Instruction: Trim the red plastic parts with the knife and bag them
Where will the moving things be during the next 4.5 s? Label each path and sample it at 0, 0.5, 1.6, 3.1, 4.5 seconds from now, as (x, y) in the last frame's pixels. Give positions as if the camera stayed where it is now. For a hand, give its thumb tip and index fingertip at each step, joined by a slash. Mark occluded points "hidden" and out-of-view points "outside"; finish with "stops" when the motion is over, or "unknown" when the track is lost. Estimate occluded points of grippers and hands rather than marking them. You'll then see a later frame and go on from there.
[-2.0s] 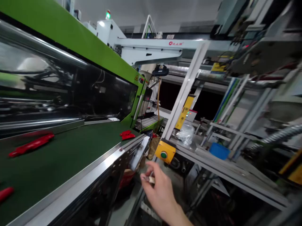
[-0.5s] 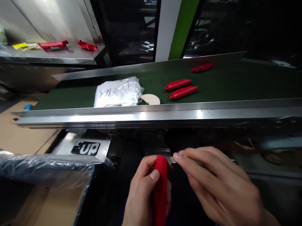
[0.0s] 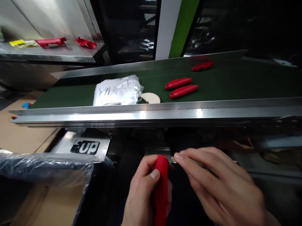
craft knife with pale handle: (176, 159) (181, 176) (186, 152) (183, 154) (170, 182)
red plastic shell: (161, 188) (156, 180) (155, 177) (158, 193) (145, 155)
left hand: (157, 165)/(164, 166) (152, 153)/(161, 153) (171, 166)/(164, 159) (162, 178)/(177, 177) (135, 130)/(150, 126)
right hand: (194, 171)/(177, 159) (185, 186)/(167, 177) (191, 162)/(174, 151) (200, 164)/(186, 152) (178, 190)/(161, 186)

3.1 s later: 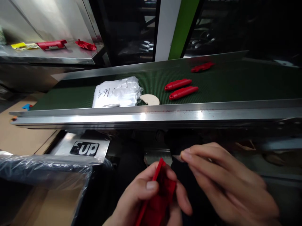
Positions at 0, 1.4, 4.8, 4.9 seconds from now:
craft knife with pale handle: (182, 158) (169, 187) hidden (175, 145)
red plastic shell: (157, 198) (142, 158) (162, 83) (162, 83)
red plastic shell: (202, 67) (202, 67) (120, 171) (122, 178)
left hand: (159, 184)/(175, 182) (133, 133)/(148, 128) (127, 156)/(132, 147) (126, 159)/(135, 149)
right hand: (200, 168)/(185, 156) (177, 196)/(159, 191) unknown

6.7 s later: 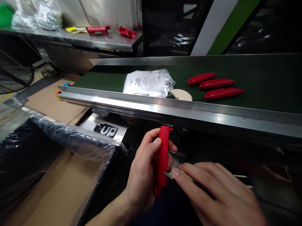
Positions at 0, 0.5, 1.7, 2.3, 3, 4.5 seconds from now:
craft knife with pale handle: (183, 176) (191, 168) (217, 146) (216, 150) (228, 153) (195, 182)
red plastic shell: (162, 160) (160, 153) (170, 171) (175, 176) (179, 188) (168, 150)
left hand: (160, 139)/(167, 133) (160, 131)/(165, 127) (188, 165)/(174, 153) (183, 165)/(187, 160) (176, 164)/(202, 173) (162, 124)/(177, 122)
right hand: (190, 186)/(173, 174) (211, 185)/(192, 172) (210, 158)/(194, 145) (214, 167)/(195, 155) (224, 169)/(205, 157) (195, 192)/(178, 184)

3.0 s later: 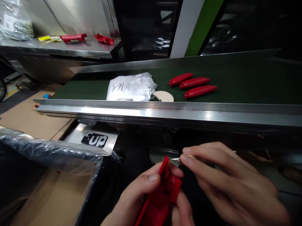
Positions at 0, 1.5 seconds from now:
craft knife with pale handle: (183, 160) (166, 190)
red plastic shell: (159, 196) (150, 156)
left hand: (157, 171)/(181, 176) (142, 130)/(157, 126)
right hand: (201, 168)/(182, 159) (178, 196)/(160, 191)

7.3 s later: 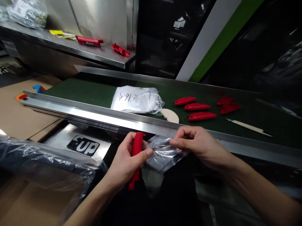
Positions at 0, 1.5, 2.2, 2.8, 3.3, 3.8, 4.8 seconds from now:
red plastic shell: (136, 159) (138, 194) (151, 193) (153, 183) (165, 184) (178, 186) (160, 177)
small clear plastic bag: (163, 153) (156, 200) (166, 201) (166, 185) (169, 185) (163, 196) (138, 176)
left hand: (154, 148)/(145, 145) (154, 176)/(148, 171) (171, 190)/(159, 184) (161, 185)/(157, 175) (156, 180)/(156, 173) (159, 177)/(160, 181) (151, 190)/(156, 187)
right hand: (170, 144)/(177, 147) (174, 192)/(166, 173) (163, 182)/(162, 187) (165, 178)/(164, 174) unknown

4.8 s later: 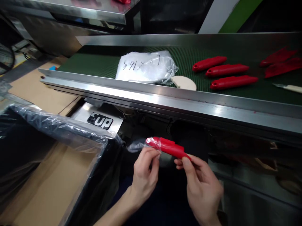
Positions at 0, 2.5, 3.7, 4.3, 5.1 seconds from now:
red plastic shell: (234, 82) (196, 163) (163, 181) (172, 180) (183, 180)
small clear plastic bag: hidden (147, 132) (167, 157) (173, 164) (170, 156)
left hand: (156, 157)/(161, 155) (140, 136)/(132, 115) (158, 159)/(164, 153) (181, 157)/(177, 148) (168, 145)/(165, 144)
right hand: (184, 163)/(183, 157) (239, 160)/(219, 147) (167, 163)/(174, 165) (183, 198)/(174, 201) (186, 178)/(177, 172)

